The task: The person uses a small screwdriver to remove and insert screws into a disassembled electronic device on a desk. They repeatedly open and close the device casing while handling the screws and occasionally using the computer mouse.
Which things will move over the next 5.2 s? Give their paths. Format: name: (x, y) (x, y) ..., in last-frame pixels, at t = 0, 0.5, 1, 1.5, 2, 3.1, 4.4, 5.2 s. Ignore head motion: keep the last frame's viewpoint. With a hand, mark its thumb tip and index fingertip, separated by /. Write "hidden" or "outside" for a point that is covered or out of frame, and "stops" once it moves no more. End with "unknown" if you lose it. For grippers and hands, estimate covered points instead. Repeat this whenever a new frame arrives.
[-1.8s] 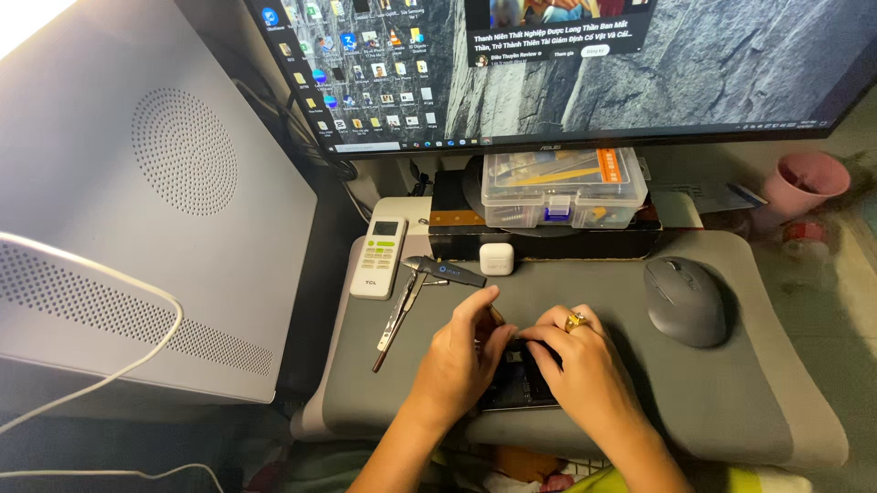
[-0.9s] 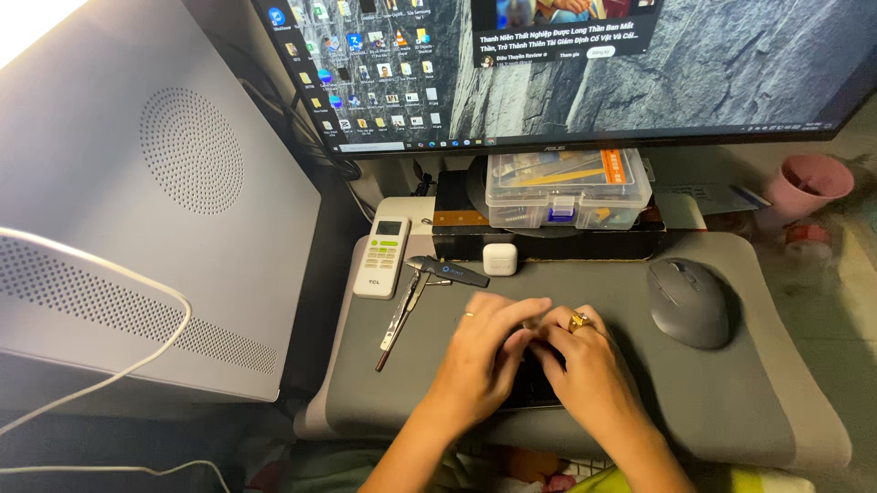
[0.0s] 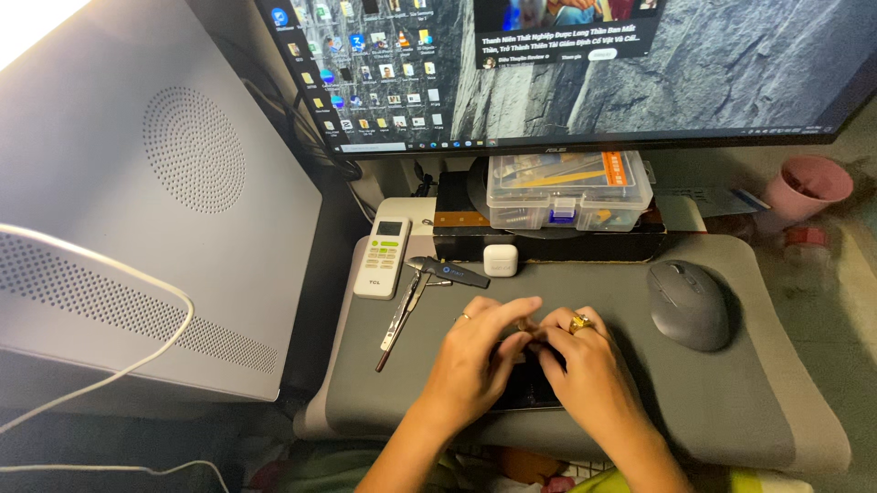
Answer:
small gold screwdriver: (523, 326) (413, 280) (418, 278) (470, 309) (474, 310) (507, 338) (529, 360) (534, 359)
left hand: (520, 333)/(534, 305) (424, 293)/(403, 259) (428, 294)/(408, 259) (478, 319)/(456, 284) (483, 322)/(463, 285) (513, 354)/(503, 318) (526, 359)/(548, 350) (534, 364)/(553, 346)
right hand: (538, 345)/(537, 345) (541, 335)/(536, 330) (544, 331)/(535, 328) (514, 353)/(519, 344) (516, 350)/(523, 350) (542, 343)/(537, 330) (544, 342)/(534, 330) (532, 352)/(533, 333)

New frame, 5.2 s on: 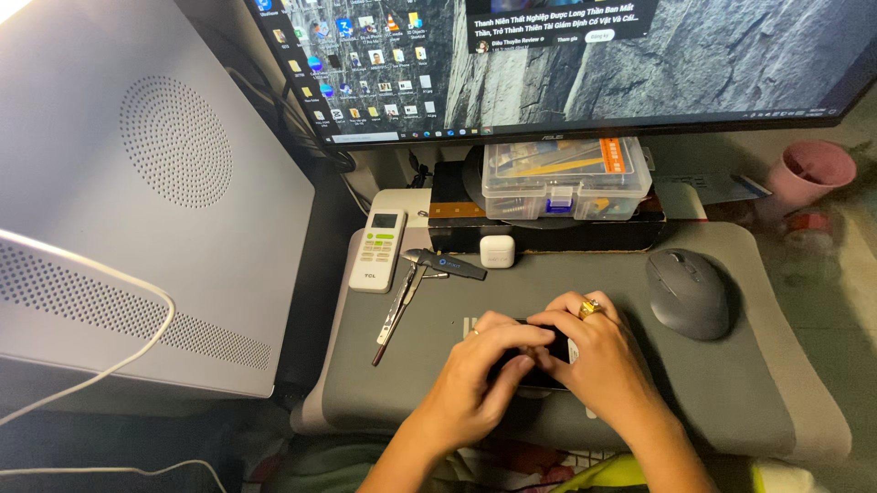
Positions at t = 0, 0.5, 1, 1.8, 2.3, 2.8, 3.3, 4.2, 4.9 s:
small gold screwdriver: (529, 352) (529, 353) (422, 285) (431, 298) (456, 307) (459, 312) (465, 315) (483, 322) (486, 322)
left hand: (529, 357)/(549, 338) (527, 362)/(550, 337) (437, 298)/(410, 258) (451, 302)/(417, 271) (479, 314)/(443, 280) (480, 322)/(450, 286) (481, 324)/(459, 286) (481, 328)/(499, 299) (481, 325)/(504, 303)
right hand: (528, 344)/(529, 325) (523, 345)/(529, 325) (523, 351)/(529, 327) (504, 355)/(506, 335) (506, 350)/(515, 349) (503, 355)/(507, 336) (513, 346)/(505, 339) stops

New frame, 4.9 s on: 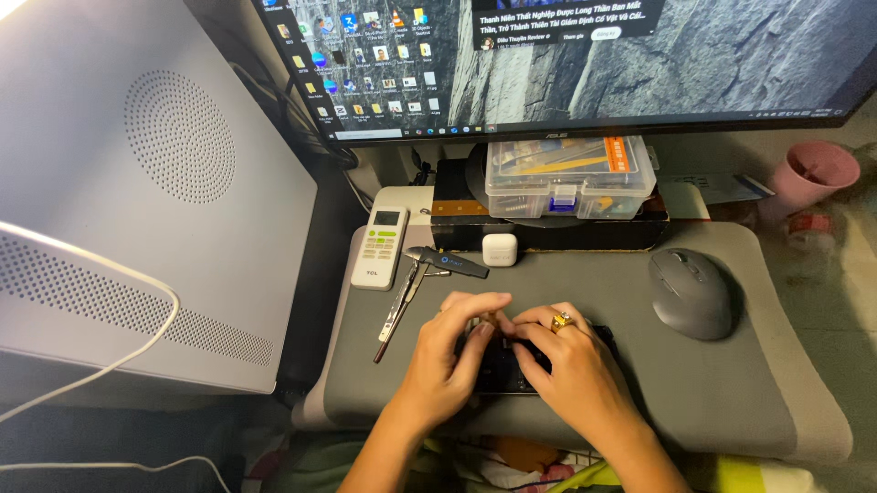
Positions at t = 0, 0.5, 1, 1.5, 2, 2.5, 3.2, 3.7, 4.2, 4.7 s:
black opened smartphone: (545, 359) (546, 360) (546, 359) (553, 387) (560, 346) stops
small gold screwdriver: (489, 320) (494, 323) (440, 296) (441, 295) (450, 296) (476, 298) (493, 303) (496, 308) (496, 307) (434, 278)
left hand: (484, 323)/(508, 301) (486, 329)/(511, 302) (444, 304)/(422, 263) (444, 302)/(424, 262) (464, 310)/(453, 264) (484, 312)/(472, 269) (491, 313)/(505, 277) (502, 313)/(509, 276) (505, 320)/(504, 272) (449, 290)/(441, 277)
right hand: (518, 344)/(509, 334) (517, 345)/(507, 332) (515, 400)/(511, 330) (530, 364)/(519, 308) (561, 340)/(581, 292) (515, 406)/(513, 324) stops

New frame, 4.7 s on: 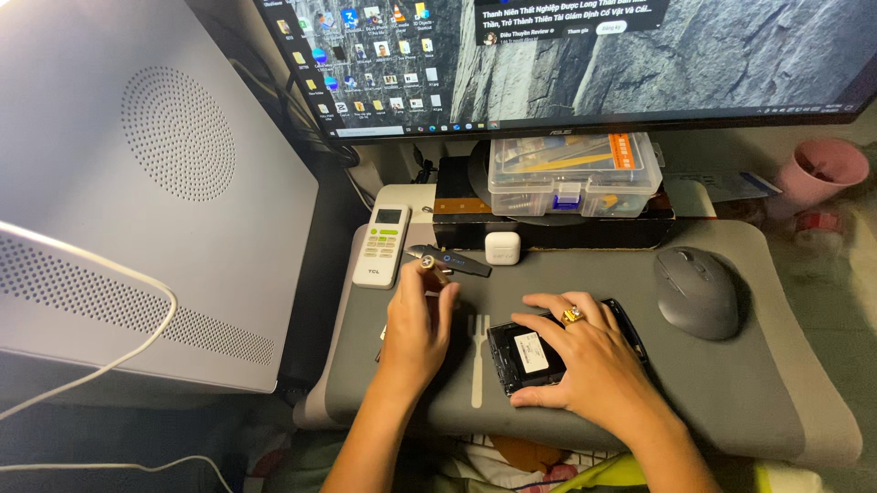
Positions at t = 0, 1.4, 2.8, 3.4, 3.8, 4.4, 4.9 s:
small gold screwdriver: (436, 275) (461, 289) (466, 289) (421, 273) (400, 272) (478, 302) (496, 314)
left hand: (451, 288)/(443, 274) (473, 305)/(456, 262) (479, 315)/(456, 257) (435, 288)/(433, 281) (415, 284)/(409, 268) (490, 321)/(472, 271) (493, 331)/(500, 286)

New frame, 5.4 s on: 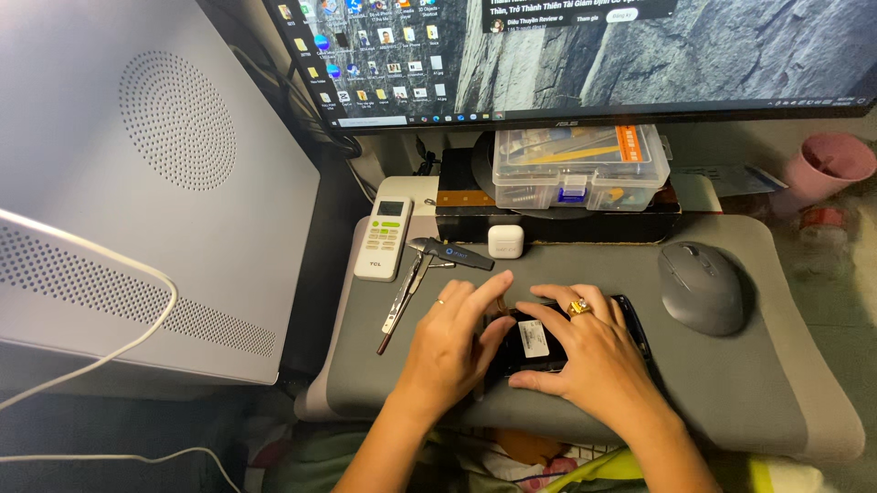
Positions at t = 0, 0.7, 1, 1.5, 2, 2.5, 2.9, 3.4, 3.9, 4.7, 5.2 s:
small gold screwdriver: (499, 305) (480, 292) (413, 270) (415, 267) (403, 267) (473, 296) (484, 300) (490, 305) (489, 301) (410, 269) (363, 267)
left hand: (503, 316)/(506, 275) (498, 319)/(474, 262) (433, 286)/(423, 267) (429, 282)/(422, 279) (421, 281)/(406, 254) (485, 315)/(470, 263) (483, 319)/(487, 270) (498, 317)/(498, 275) (499, 326)/(492, 270) (425, 284)/(413, 284) (379, 271)/(366, 263)

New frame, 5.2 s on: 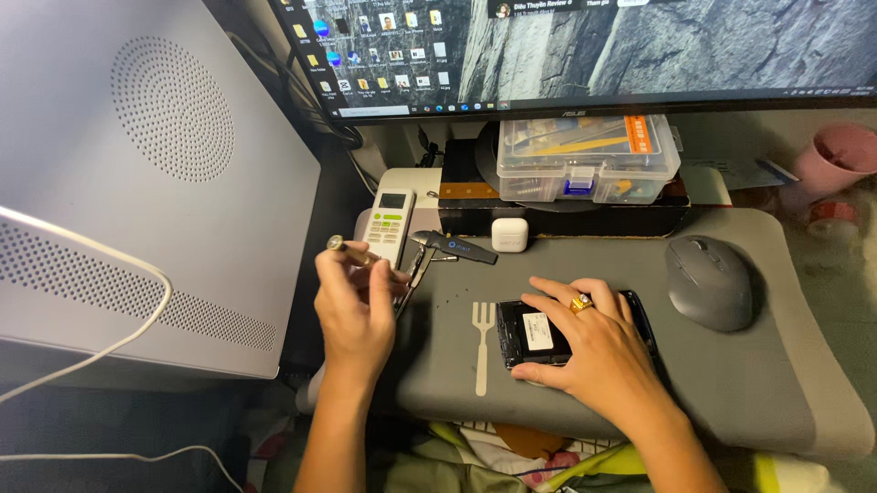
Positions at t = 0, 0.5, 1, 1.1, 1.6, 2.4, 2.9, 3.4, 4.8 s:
small gold screwdriver: (364, 260) (475, 294) (485, 300) (492, 309) (490, 308) (494, 310) (489, 303) (401, 263) (487, 304)
left hand: (380, 264)/(367, 256) (490, 314)/(473, 257) (495, 324)/(488, 269) (492, 325)/(507, 280) (497, 327)/(495, 280) (496, 326)/(507, 276) (496, 327)/(493, 270) (416, 281)/(406, 271) (499, 327)/(486, 272)

